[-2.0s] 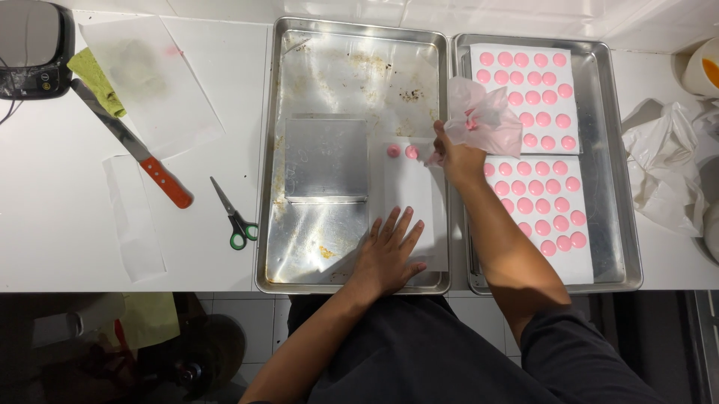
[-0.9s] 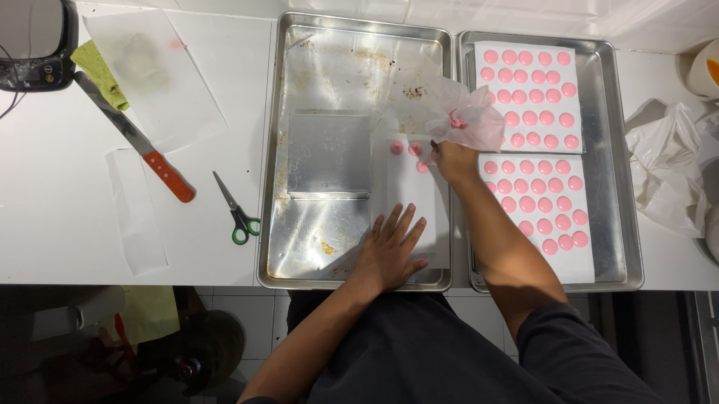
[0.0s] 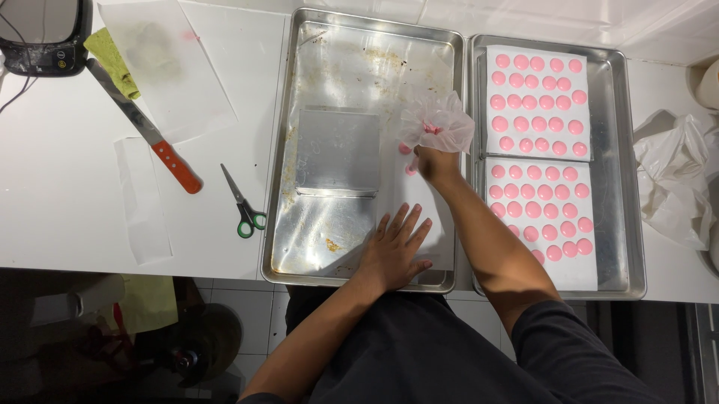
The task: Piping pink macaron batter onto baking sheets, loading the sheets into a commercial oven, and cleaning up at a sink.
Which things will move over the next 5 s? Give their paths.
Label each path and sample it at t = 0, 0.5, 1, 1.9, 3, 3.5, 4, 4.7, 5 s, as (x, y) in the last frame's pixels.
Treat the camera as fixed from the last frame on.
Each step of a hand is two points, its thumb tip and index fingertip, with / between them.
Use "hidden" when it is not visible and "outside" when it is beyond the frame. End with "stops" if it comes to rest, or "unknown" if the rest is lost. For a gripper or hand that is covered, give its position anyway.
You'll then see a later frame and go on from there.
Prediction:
clear piping bag with metal nozzle: (436, 128) (460, 121) (528, 129) (451, 149) (436, 154) (420, 152) (416, 151) (528, 149) (497, 168)
left hand: (435, 261)/(430, 222) (435, 261)/(430, 222) (434, 266)/(424, 221) (425, 276)/(414, 230) (425, 276)/(414, 230) (424, 275)/(412, 230) (424, 276)/(412, 231) (379, 287)/(372, 246) (342, 288)/(334, 250)
right hand: (413, 152)/(417, 153) (420, 135)/(431, 142) (487, 142)/(484, 148) (438, 154)/(439, 166) (421, 160)/(424, 155) (401, 164)/(408, 157) (410, 162)/(413, 158) (496, 167)/(493, 163) (467, 177)/(463, 199)

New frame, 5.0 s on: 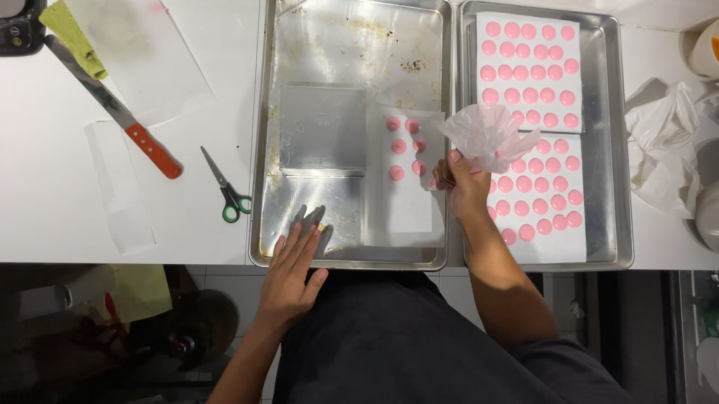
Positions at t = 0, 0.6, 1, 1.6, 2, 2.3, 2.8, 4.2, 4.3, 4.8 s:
clear piping bag with metal nozzle: (485, 141) (463, 149) (463, 148) (561, 133) (479, 140) (444, 146) (438, 150) (507, 168) (498, 168) (477, 172)
left hand: (330, 269)/(320, 232) (323, 267)/(312, 232) (325, 266)/(314, 231) (326, 264)/(315, 228) (320, 265)/(310, 230) (314, 268)/(304, 234) (310, 271)/(299, 238) (325, 261)/(319, 225) (323, 260)/(318, 223) (312, 252)/(309, 215)
right hand: (455, 151)/(451, 175) (438, 159)/(446, 186) (435, 159)/(443, 185) (483, 162)/(491, 157) (436, 165)/(434, 180) (406, 169)/(413, 189) (400, 176)/(400, 186) (463, 180)/(451, 196) (453, 180)/(446, 199) (436, 185)/(435, 212)

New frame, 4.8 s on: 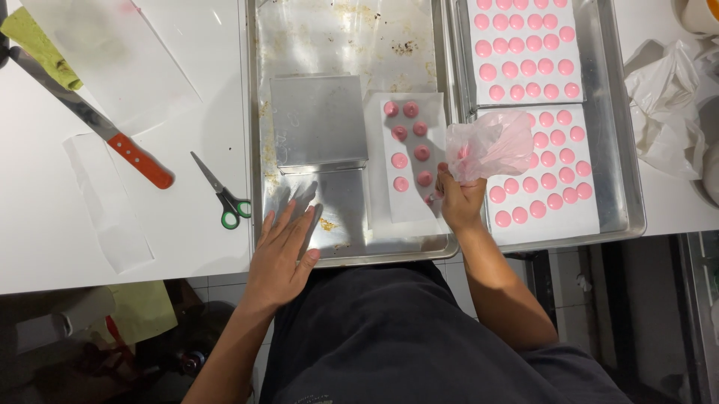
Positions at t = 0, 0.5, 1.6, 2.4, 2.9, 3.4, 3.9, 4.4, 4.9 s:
clear piping bag with metal nozzle: (485, 148) (484, 146) (466, 148) (422, 149) (419, 147) (442, 143) (578, 164) (537, 287) (519, 368)
left hand: (321, 248)/(313, 210) (324, 244)/(316, 207) (318, 258)/(308, 223) (309, 254)/(300, 217) (310, 254)/(302, 218) (317, 257)/(308, 216) (409, 237)/(407, 233) (471, 250)/(500, 255) (475, 323)/(497, 320)
right hand: (443, 167)/(444, 194) (445, 166)/(446, 196) (425, 167)/(420, 195) (399, 169)/(391, 184) (400, 170)/(390, 174) (413, 169)/(410, 194) (546, 161)/(515, 165) (502, 308)/(505, 263) outside

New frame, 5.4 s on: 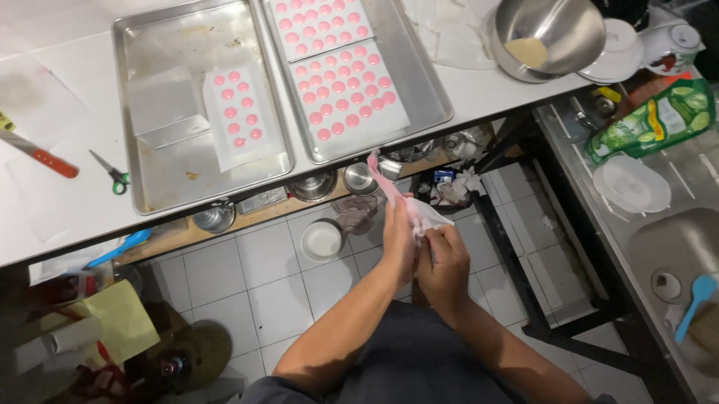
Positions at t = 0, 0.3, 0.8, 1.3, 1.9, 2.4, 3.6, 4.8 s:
clear piping bag with metal nozzle: (411, 210) (489, 211) (524, 183) (479, 190) (448, 188) (453, 188) (482, 78) (477, 76)
pink-stained inner plastic liner: hidden hidden hidden (472, 210) (499, 230) (533, 217) (463, 189) (463, 189)
left hand: (401, 197)/(411, 192) (444, 174)/(469, 172) (505, 164)/(491, 175) (460, 171)/(462, 175) (429, 170)/(433, 173) (436, 175)/(440, 175) (387, 177)/(386, 177) (198, 142)/(215, 145)
right hand: (426, 236)/(425, 244) (511, 231)/(506, 241) (541, 204)/(533, 212) (505, 192)/(494, 184) (561, 197)/(547, 180) (600, 166)/(587, 156) (485, 94)/(499, 80) (270, 106)/(270, 126)

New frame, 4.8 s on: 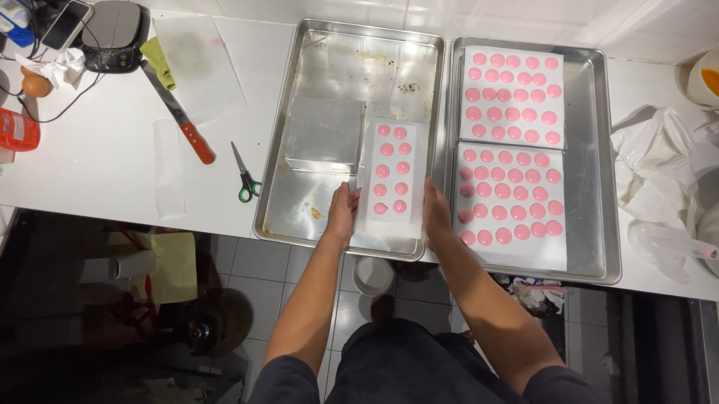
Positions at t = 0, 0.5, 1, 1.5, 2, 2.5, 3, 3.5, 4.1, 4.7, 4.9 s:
narrow parchment-lined sheet with ten pink macarons: (392, 177) (389, 182) (399, 185) (556, 205) (623, 222) (608, 218) (620, 216) (619, 219) (616, 217) stops
left hand: (343, 184)/(351, 184) (341, 191)/(352, 191) (346, 195)/(359, 196) (505, 209)/(511, 207) (594, 233)/(586, 233) (596, 224)/(570, 227) (610, 225)/(578, 225) (606, 227)/(585, 218) (617, 224)/(583, 221) (632, 223)/(584, 224) (629, 224)/(579, 224)
right hand: (431, 181)/(415, 193) (424, 186)/(409, 195) (441, 188)/(423, 194) (626, 230)/(577, 228) (698, 231)/(643, 234) (674, 222)/(628, 229) (684, 224)/(640, 226) (692, 230)/(648, 233) (687, 227)/(646, 229) (672, 222)/(633, 226) (674, 223)/(635, 228)

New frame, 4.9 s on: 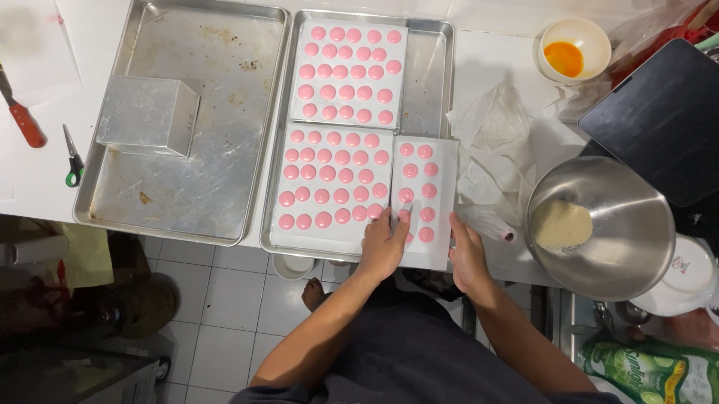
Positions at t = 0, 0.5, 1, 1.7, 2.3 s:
left hand: (405, 211)/(388, 211) (413, 217)/(388, 211) (418, 221)/(388, 207) (419, 223)/(388, 207) (348, 236)/(339, 224)
right hand: (451, 210)/(433, 215) (446, 207)/(429, 213) (443, 218)/(440, 216) (442, 217)/(441, 212) (451, 258)/(457, 239)

